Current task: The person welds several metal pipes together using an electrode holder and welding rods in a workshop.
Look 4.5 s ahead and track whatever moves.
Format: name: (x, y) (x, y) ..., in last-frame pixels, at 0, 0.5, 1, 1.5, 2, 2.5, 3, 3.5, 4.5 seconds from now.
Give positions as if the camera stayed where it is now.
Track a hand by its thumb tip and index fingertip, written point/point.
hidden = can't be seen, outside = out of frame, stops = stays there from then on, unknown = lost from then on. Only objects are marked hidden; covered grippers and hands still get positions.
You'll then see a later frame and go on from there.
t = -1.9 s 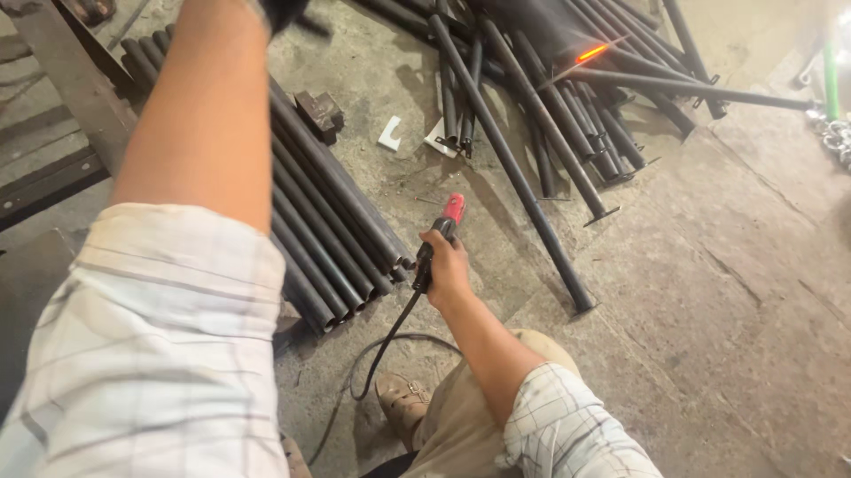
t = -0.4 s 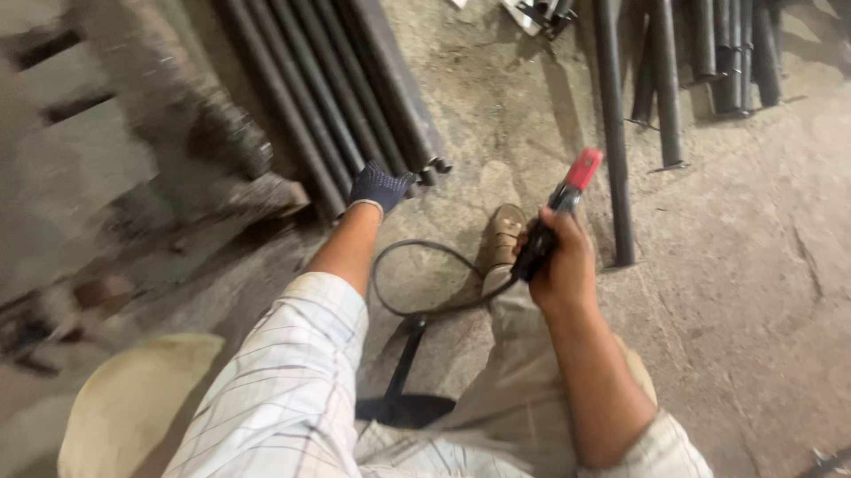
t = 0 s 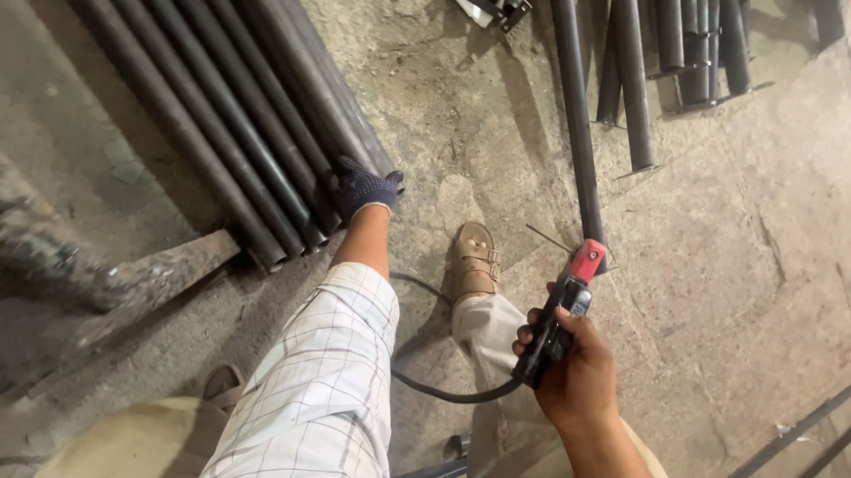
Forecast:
red and black electrode holder: (561, 312) (548, 294) (517, 289) (482, 270) (459, 293) (467, 324) (472, 311) (474, 298) (473, 309)
dark steel pipe: (312, 77) (285, 64) (194, 153) (141, 307) outside outside (57, 447) outside outside
left hand: (403, 175)/(333, 157) (344, 163)/(358, 152) (243, 212)/(260, 220) (298, 398)/(274, 355) (302, 361)/(273, 323) (262, 338)/(277, 326) (201, 374)/(233, 353) (271, 462)/(234, 447) (218, 473)/(180, 465)
right hand: (564, 313)/(550, 294) (546, 297)/(537, 286) (506, 279)/(510, 279) (462, 261)/(473, 261) (437, 284)/(446, 286) (443, 325)/(450, 314) (447, 307)/(454, 298) (450, 300)/(456, 288) (450, 316)/(455, 297)

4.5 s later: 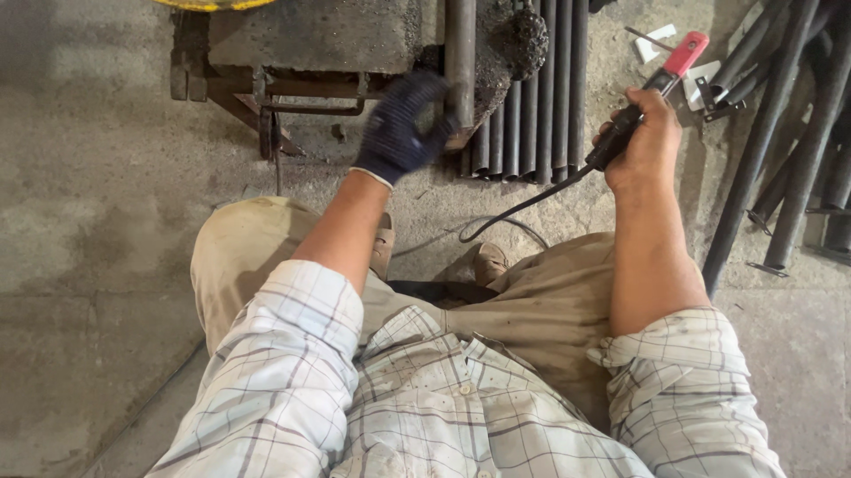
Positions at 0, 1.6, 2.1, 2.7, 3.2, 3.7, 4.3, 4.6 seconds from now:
red and black electrode holder: (646, 101) (617, 119) (554, 126) (518, 136) (515, 138) (508, 139) (510, 145) (501, 139)
small flat metal bracket: hidden hidden (470, 133) (458, 123) (457, 122) (456, 123) hidden hidden
right hand: (637, 91)/(634, 98) (597, 125)/(611, 116) (527, 161)/(569, 110) (498, 176)/(531, 124) (491, 179)/(527, 130) (488, 180)/(519, 130) (489, 179)/(508, 134) (484, 180)/(510, 131)

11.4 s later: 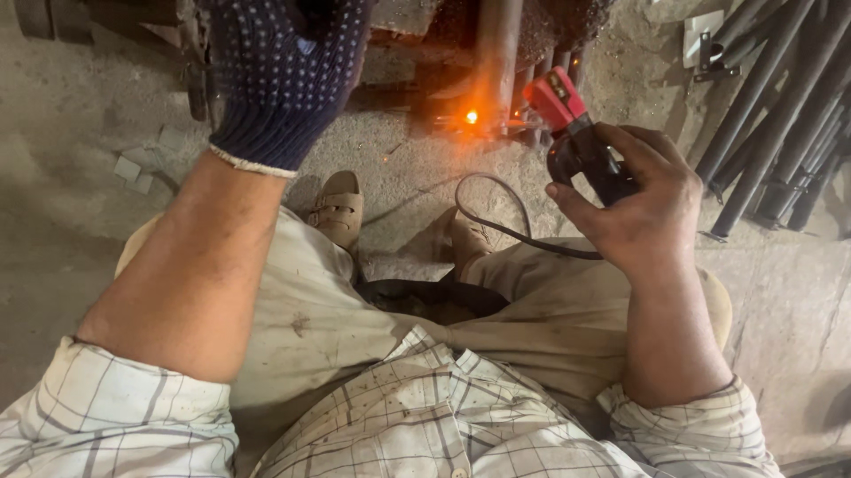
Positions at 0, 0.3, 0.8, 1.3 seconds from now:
right hand: (557, 190)/(599, 133) (556, 179)/(581, 142) stops

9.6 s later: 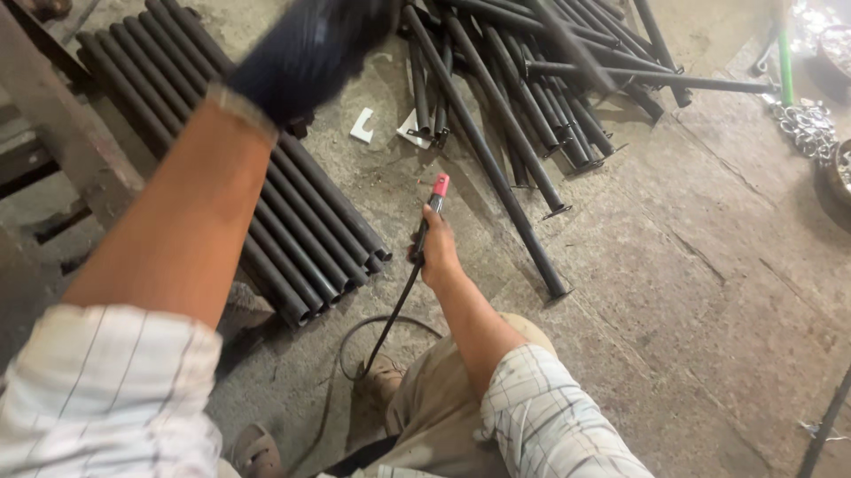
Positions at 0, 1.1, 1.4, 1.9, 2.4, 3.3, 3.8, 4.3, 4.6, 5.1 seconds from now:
red and black electrode holder: (429, 216) (422, 231) (406, 247) (423, 255) (397, 242) (393, 176) (382, 176) (359, 174) (353, 175) (351, 160)
dark steel pipe: hidden (205, 208) (205, 208) (221, 213) (160, 140) (167, 156) (92, 171) (57, 181) (64, 181) (151, 219)
left hand: (416, 33)/outside (273, 291)/(266, 300) (291, 292)/(279, 301) (302, 301)/(271, 310) (266, 195)/(273, 191) (274, 283)/(232, 262) (255, 257)/(189, 244) (235, 283)/(153, 247) (232, 268)/(148, 239) (178, 263)/(155, 240)
right hand: (426, 208)/(422, 219) (426, 217)/(420, 232) (415, 249)/(405, 260) (432, 252)/(422, 265) (400, 236)/(398, 249) (385, 163)/(385, 176) (375, 167)/(380, 181) (353, 170)/(360, 183) (346, 172)/(354, 184) (344, 160)/(352, 170)

